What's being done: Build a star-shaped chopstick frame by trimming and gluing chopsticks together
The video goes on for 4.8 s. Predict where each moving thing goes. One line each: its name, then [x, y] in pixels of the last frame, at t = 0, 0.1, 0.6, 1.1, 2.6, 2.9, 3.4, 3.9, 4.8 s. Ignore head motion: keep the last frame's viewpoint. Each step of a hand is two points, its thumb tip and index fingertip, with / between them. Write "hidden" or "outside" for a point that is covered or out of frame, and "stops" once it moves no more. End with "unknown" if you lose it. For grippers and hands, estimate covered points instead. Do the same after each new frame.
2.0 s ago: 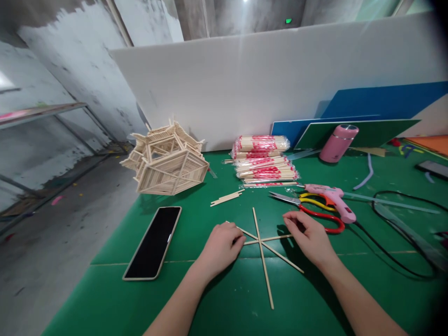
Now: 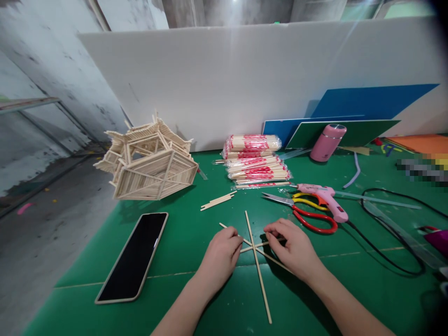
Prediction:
left hand: [242, 241]/[245, 248] [242, 242]/[246, 248] [241, 243]/[245, 250] [242, 245]/[246, 250] [242, 246]/[243, 249] [244, 249]/[244, 259] [245, 249]/[246, 260] [245, 249]/[247, 260] [245, 241]/[242, 246]
right hand: [269, 234]/[264, 235] [266, 239]/[261, 236] [253, 278]/[247, 238] [252, 278]/[250, 233] stops

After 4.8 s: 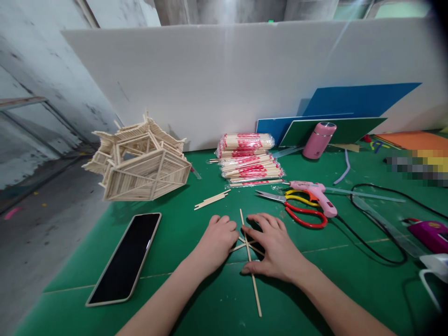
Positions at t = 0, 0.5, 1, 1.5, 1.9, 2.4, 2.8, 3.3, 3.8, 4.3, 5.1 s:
right hand: [245, 274]/[243, 229] [244, 274]/[242, 229] [244, 273]/[242, 230] [244, 273]/[243, 230] [244, 275]/[243, 230] [243, 274]/[242, 229] [261, 233]/[256, 216] [249, 274]/[244, 231] unknown

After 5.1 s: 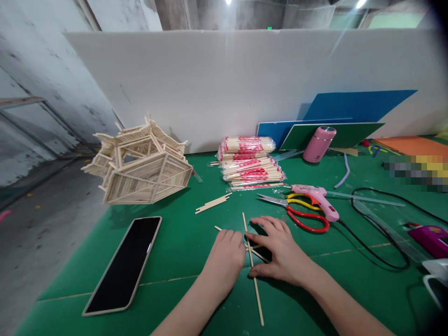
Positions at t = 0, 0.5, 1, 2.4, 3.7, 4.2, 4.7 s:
left hand: [240, 249]/[241, 250] [242, 250]/[241, 250] [241, 250]/[241, 251] [241, 246]/[241, 248] [254, 289]/[244, 243] stops

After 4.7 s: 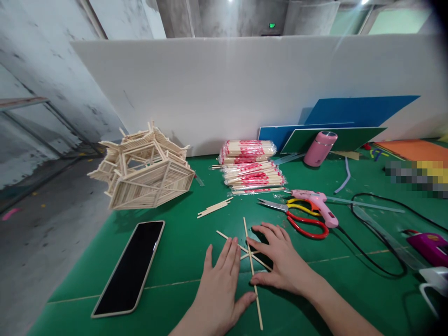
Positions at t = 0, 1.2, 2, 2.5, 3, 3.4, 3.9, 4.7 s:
left hand: [253, 295]/[246, 250] [252, 292]/[244, 248] [233, 258]/[233, 264] [231, 258]/[232, 265] [235, 262]/[239, 260] [247, 273]/[245, 248] [253, 285]/[245, 249] [262, 298]/[256, 260]

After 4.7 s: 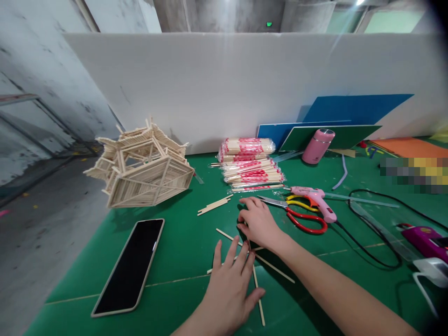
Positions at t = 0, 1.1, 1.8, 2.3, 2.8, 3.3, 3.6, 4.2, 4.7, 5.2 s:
left hand: [264, 292]/[257, 255] [255, 280]/[254, 247] [254, 273]/[257, 256] [253, 274]/[257, 256] [239, 260]/[240, 263] [238, 254]/[237, 261] [238, 247]/[240, 247] [242, 250]/[239, 252] stops
right hand: [240, 224]/[240, 223] [325, 176]/[324, 170] [254, 237]/[251, 238] [343, 174]/[336, 170] [268, 258]/[259, 252] [260, 257]/[258, 259] [263, 256]/[256, 250] [262, 259]/[259, 261] [262, 258]/[254, 246] [256, 261]/[250, 245]

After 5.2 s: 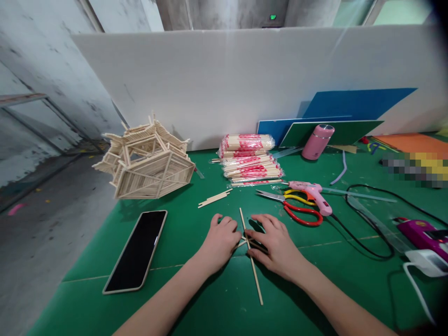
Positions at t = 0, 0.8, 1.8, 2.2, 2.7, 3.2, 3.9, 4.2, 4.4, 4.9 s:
left hand: [239, 238]/[237, 242] [241, 242]/[239, 246] [241, 240]/[239, 245] [242, 240]/[239, 245] [241, 240]/[239, 245] [236, 236]/[238, 237] [246, 254]/[254, 244] [249, 262]/[258, 252] stops
right hand: [252, 250]/[246, 235] [251, 251]/[245, 236] [250, 250]/[245, 235] [250, 250]/[244, 234] [251, 250]/[245, 235] [257, 242]/[251, 228] [271, 231]/[268, 233] stops

